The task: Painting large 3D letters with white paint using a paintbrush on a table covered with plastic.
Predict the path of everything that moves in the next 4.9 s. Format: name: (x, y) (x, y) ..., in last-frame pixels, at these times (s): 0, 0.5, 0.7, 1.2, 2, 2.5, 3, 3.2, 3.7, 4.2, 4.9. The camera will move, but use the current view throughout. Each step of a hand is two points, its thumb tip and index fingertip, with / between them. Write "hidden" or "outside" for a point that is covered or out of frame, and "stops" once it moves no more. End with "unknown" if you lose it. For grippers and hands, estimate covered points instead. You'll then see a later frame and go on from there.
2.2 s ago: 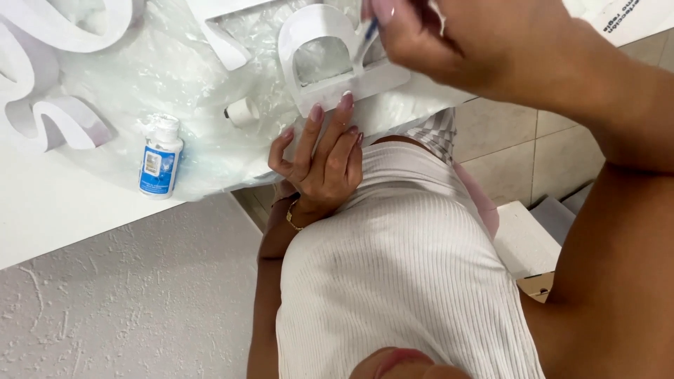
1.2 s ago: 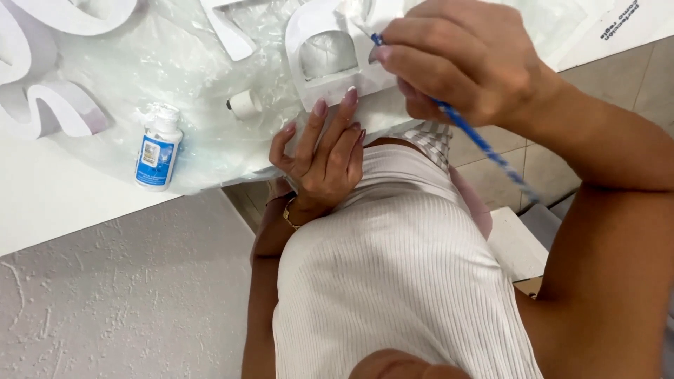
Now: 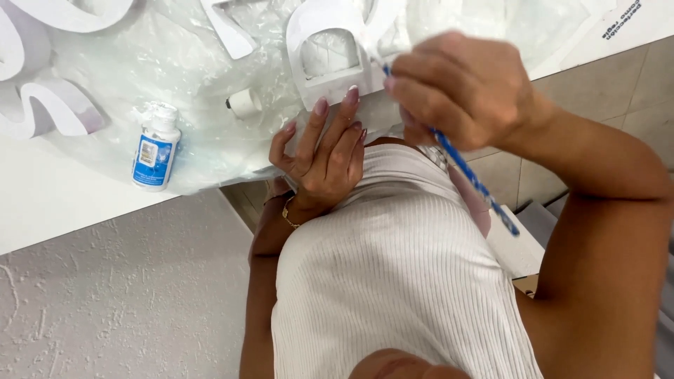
blue-handled paintbrush: (442, 141) (447, 160) (472, 180) (525, 86) (505, 126) outside outside outside outside outside (401, 125)
left hand: (353, 123)/(356, 130) (353, 122)/(356, 131) (355, 124)/(357, 131) (352, 129)/(356, 132) (352, 129)/(357, 131) (351, 122)/(356, 126) (349, 116)/(354, 129) (352, 117)/(355, 129) (350, 115)/(355, 128) (367, 106)/(363, 113) (175, 156)/(119, 177)
right hand: (403, 104)/(397, 84) (407, 119)/(404, 109) (432, 146)/(449, 144) (485, 76)/(458, 70) (458, 101)/(442, 94) outside unknown

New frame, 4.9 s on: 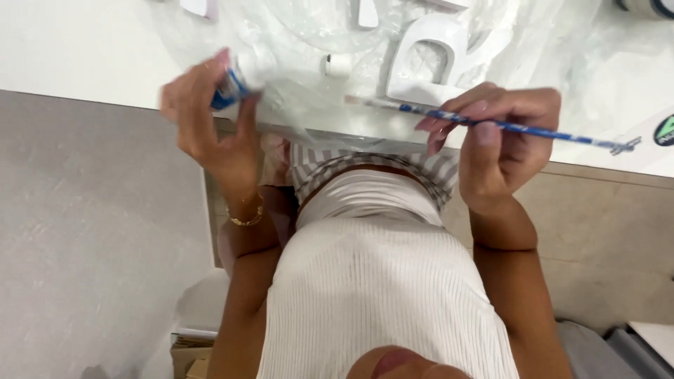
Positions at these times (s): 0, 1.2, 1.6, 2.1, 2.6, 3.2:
blue-handled paintbrush: (490, 124) (464, 154) (670, 48) outside outside (592, 4)
left hand: (262, 82)/(219, 68) (263, 84)/(229, 75) (330, 134)/(328, 143) (424, 133)/(437, 117) (426, 122)/(434, 113) (430, 123)/(433, 114)
right hand: (486, 120)/(465, 114) (461, 153)/(436, 143) outside/(663, 41) outside/(528, 3) outside/(516, 7) outside/(526, 13)

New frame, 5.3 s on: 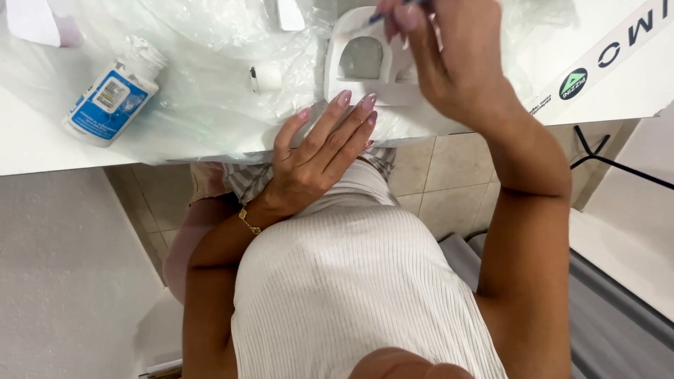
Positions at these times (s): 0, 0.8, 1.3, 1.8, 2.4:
blue-handled paintbrush: hidden (461, 7) (513, 20) (525, 62) (531, 69)

